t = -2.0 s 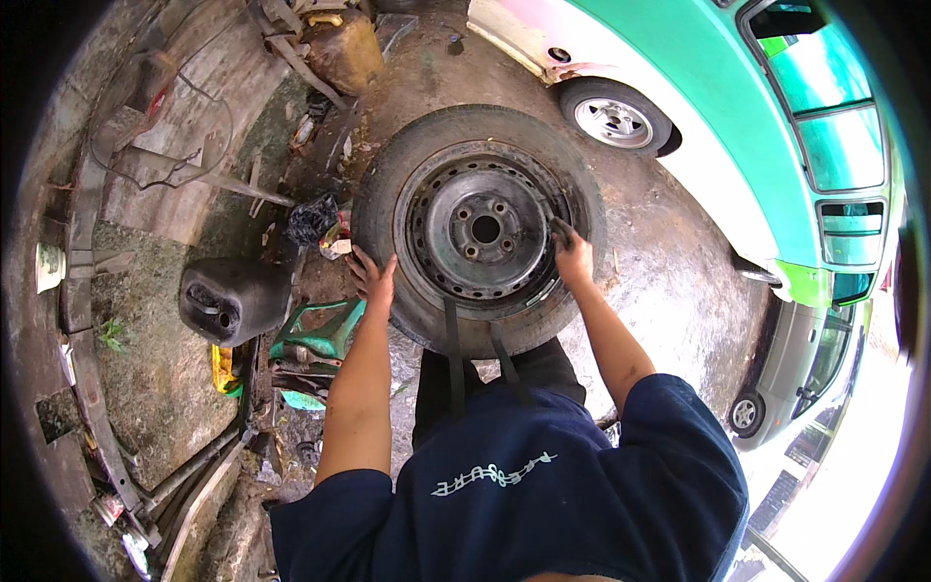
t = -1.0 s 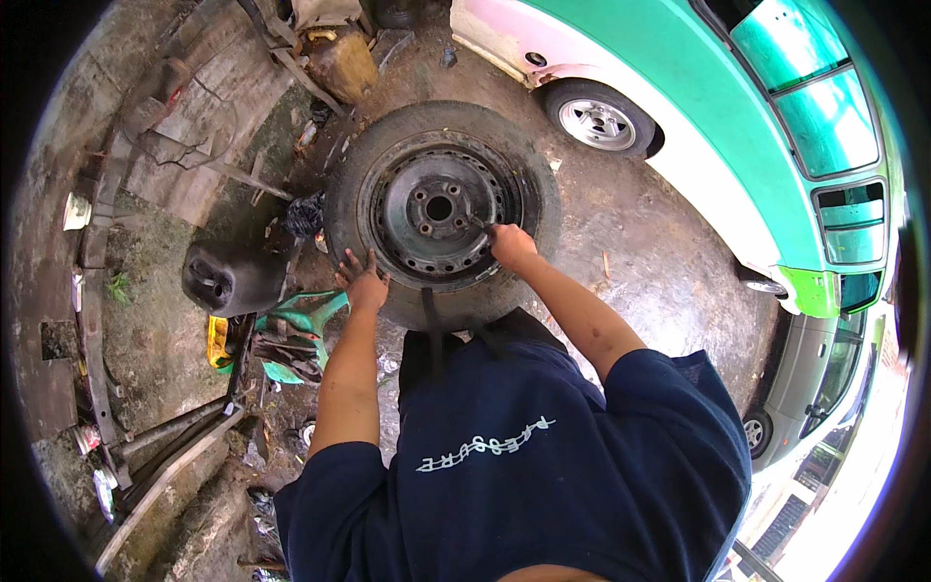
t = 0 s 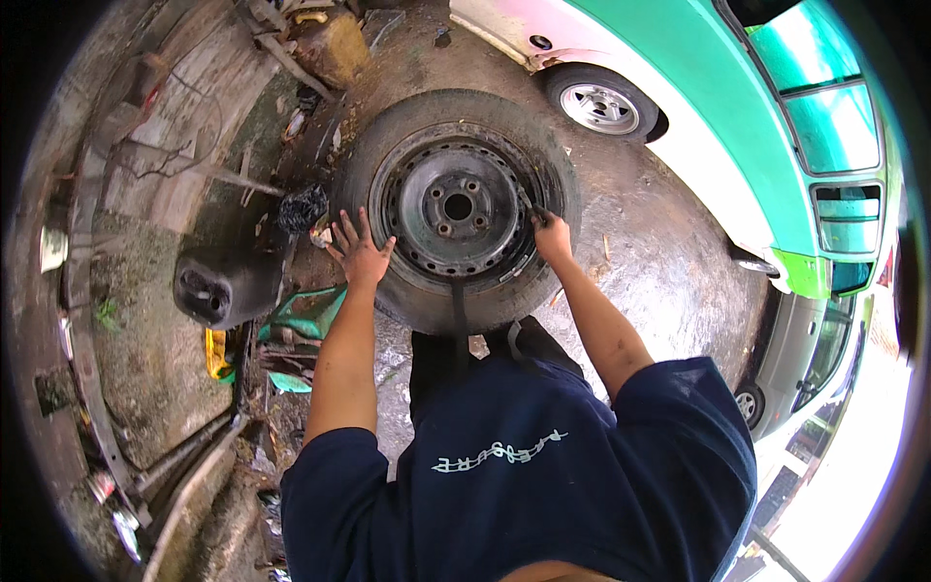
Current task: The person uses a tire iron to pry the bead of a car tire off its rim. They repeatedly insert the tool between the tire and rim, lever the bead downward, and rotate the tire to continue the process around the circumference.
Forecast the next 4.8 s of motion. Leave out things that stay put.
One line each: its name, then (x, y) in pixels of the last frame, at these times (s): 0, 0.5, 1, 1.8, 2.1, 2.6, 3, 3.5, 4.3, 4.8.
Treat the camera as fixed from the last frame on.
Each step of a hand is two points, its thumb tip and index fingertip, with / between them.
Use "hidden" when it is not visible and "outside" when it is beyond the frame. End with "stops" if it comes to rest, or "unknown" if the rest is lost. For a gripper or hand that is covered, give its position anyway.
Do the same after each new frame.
short metal tire tool with dark handle: (532, 211) (525, 208) (525, 200) (526, 193) (527, 195) (528, 183) (526, 185) (521, 200) (525, 203) (537, 197)
left hand: (393, 239)/(361, 208) (384, 223)/(359, 198) stops
right hand: (534, 217)/(537, 206) (526, 216)/(532, 207) (525, 208)/(532, 197) (523, 201)/(525, 190) (525, 199)/(527, 190) (521, 190)/(527, 184) (526, 195)/(526, 186) (521, 210)/(526, 200) (526, 212)/(530, 197) (539, 205)/(535, 193)

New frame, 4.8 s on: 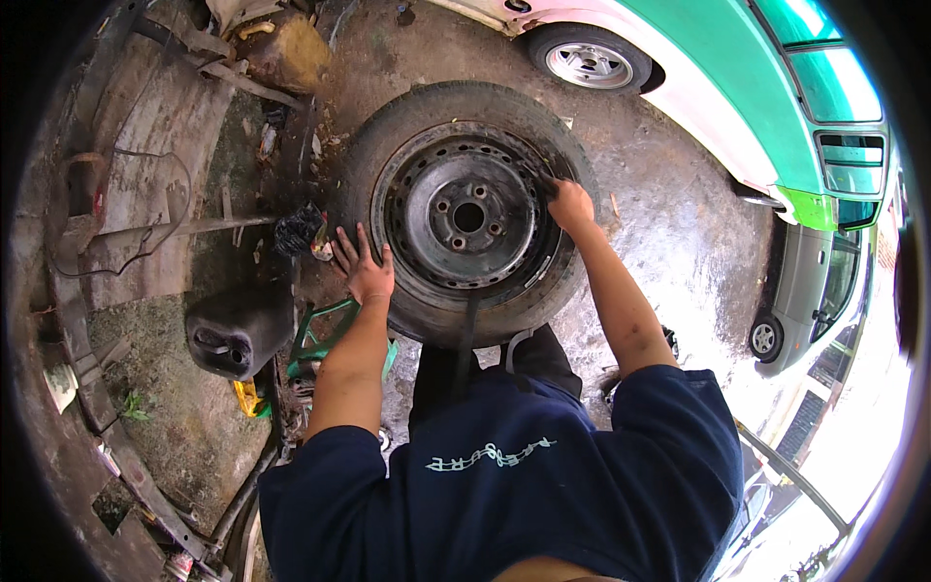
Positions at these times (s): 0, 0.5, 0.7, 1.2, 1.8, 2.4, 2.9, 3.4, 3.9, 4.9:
short metal tire tool with dark handle: (548, 185) (539, 182) (544, 186) (534, 174) (518, 148) (485, 142) (520, 145) (537, 164) (526, 152) (495, 152)
right hand: (551, 194)/(545, 180) (544, 196)/(541, 177) (548, 198)/(546, 180) (534, 186)/(533, 173) (524, 159)/(525, 150) (487, 153)/(491, 146) (510, 157)/(517, 147) (526, 166)/(536, 161) (515, 161)/(530, 156) (498, 159)/(511, 155)

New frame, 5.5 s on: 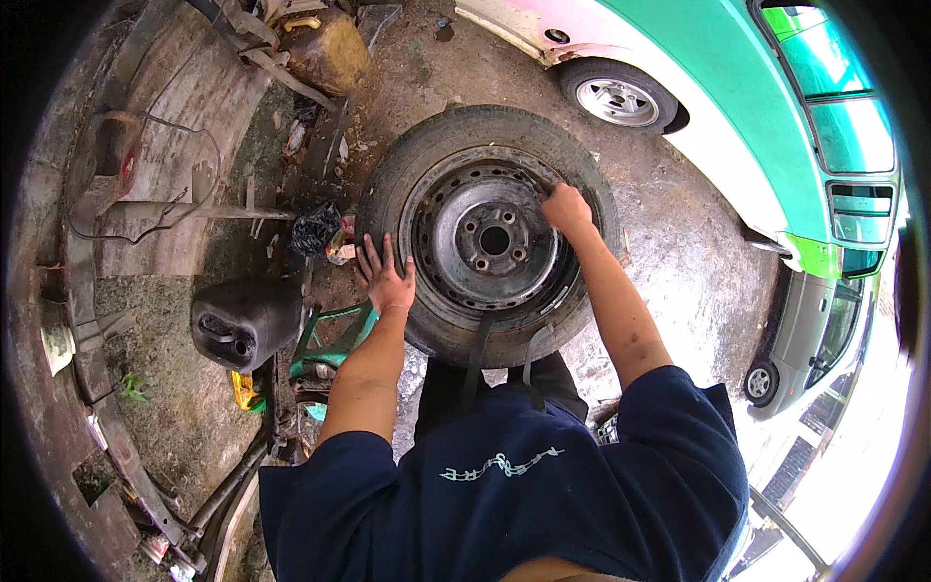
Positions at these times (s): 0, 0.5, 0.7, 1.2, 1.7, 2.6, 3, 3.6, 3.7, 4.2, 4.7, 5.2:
short metal tire tool with dark handle: (545, 194) (528, 194) (526, 178) (524, 183) (523, 194) (494, 226) (524, 231) (534, 242) (532, 240) (529, 256) (527, 254) (514, 236)
right hand: (543, 202)/(547, 192) (537, 210)/(531, 196) (533, 195)/(532, 188) (533, 199)/(529, 191) (533, 216)/(526, 193) (505, 252)/(501, 232) (526, 253)/(524, 228) (540, 266)/(537, 234) (535, 260)/(531, 230) (531, 273)/(530, 248) (532, 275)/(528, 247) (526, 264)/(519, 233)

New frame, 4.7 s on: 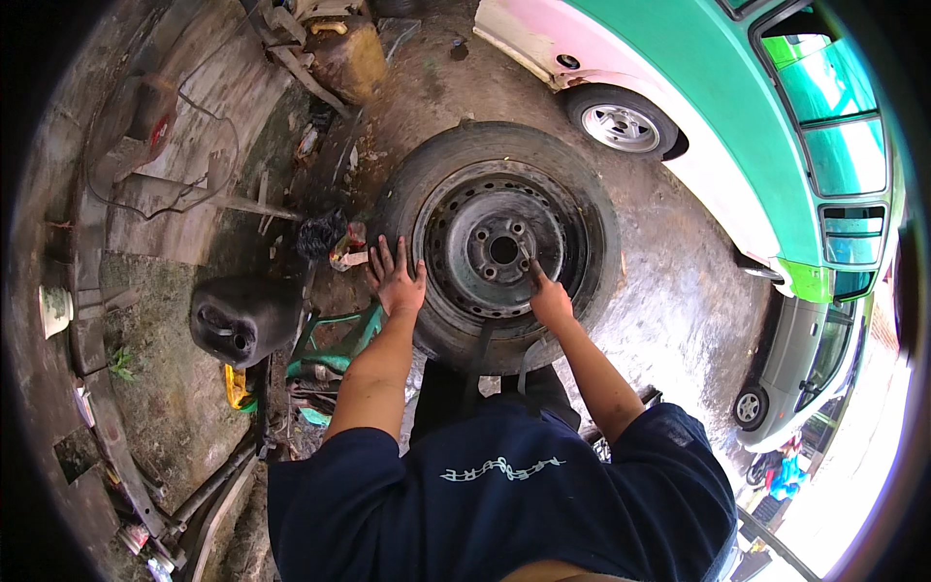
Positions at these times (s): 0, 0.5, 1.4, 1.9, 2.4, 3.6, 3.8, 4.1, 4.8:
short metal tire tool with dark handle: (532, 266) (521, 248) (529, 260) (529, 263) (519, 253) (586, 284) (588, 287) (590, 285) (573, 278)
right hand: (536, 287)/(534, 260) (531, 276)/(525, 246) (534, 287)/(530, 255) (531, 287)/(530, 258) (526, 283)/(524, 248) (586, 303)/(593, 282) (590, 309)/(595, 288) (592, 305)/(596, 287) (579, 294)/(578, 276)

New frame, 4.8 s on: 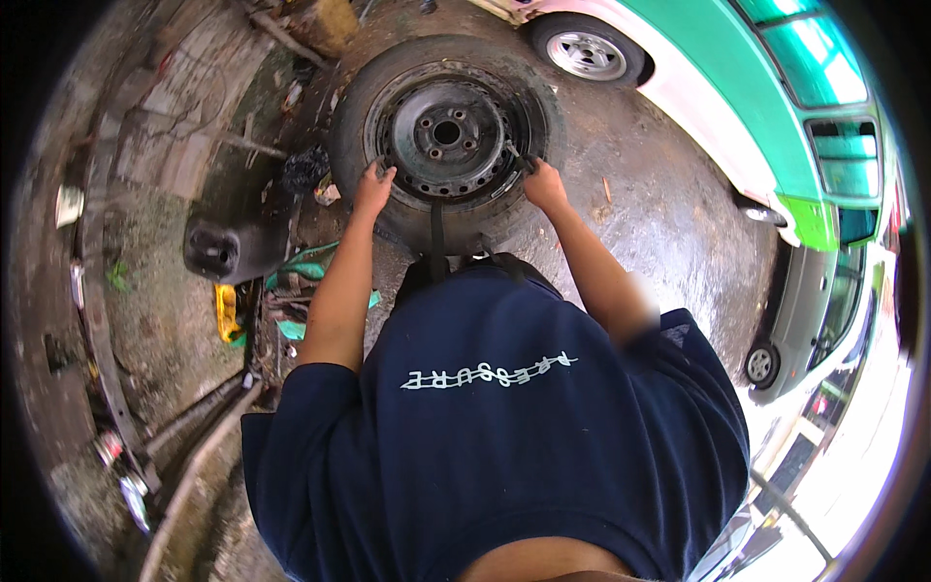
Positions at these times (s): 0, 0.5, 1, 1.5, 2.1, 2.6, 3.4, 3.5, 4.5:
short metal tire tool with dark handle: (521, 159) (508, 169) (492, 153) (455, 151) (446, 141) (446, 146) (434, 131) (433, 131) (436, 118)
left hand: (395, 168)/(380, 161) (369, 205)/(351, 203) (360, 179)/(342, 174) (379, 146)/(380, 158) (375, 146)/(375, 168) stops
right hand: (527, 172)/(527, 158) (511, 174)/(510, 161) (497, 161)/(498, 147) (455, 164)/(464, 154) (443, 155)/(449, 150) (441, 153)/(448, 150) (431, 146)/(436, 132) (432, 147)/(436, 134) (436, 133)/(440, 124)

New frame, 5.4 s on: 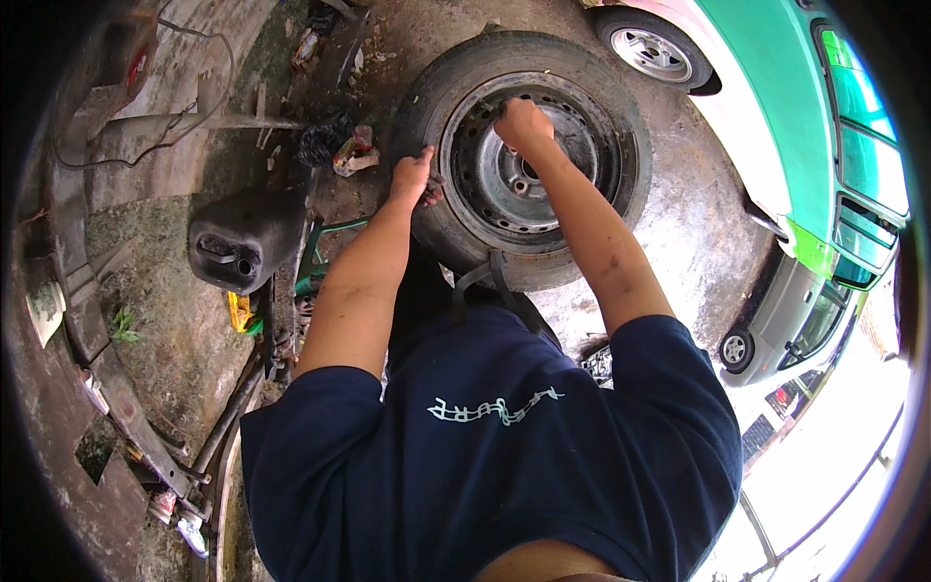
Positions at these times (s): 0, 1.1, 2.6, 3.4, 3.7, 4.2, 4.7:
short metal tire tool with dark handle: (500, 111) (508, 108) (478, 130) (475, 139) (479, 146) (474, 161) (474, 184)
right hand: (507, 124)/(511, 121) (512, 122)/(518, 117) (484, 149)/(483, 144) (484, 161)/(484, 148) (494, 159)/(490, 153) (482, 175)/(483, 164) (482, 200)/(479, 189)

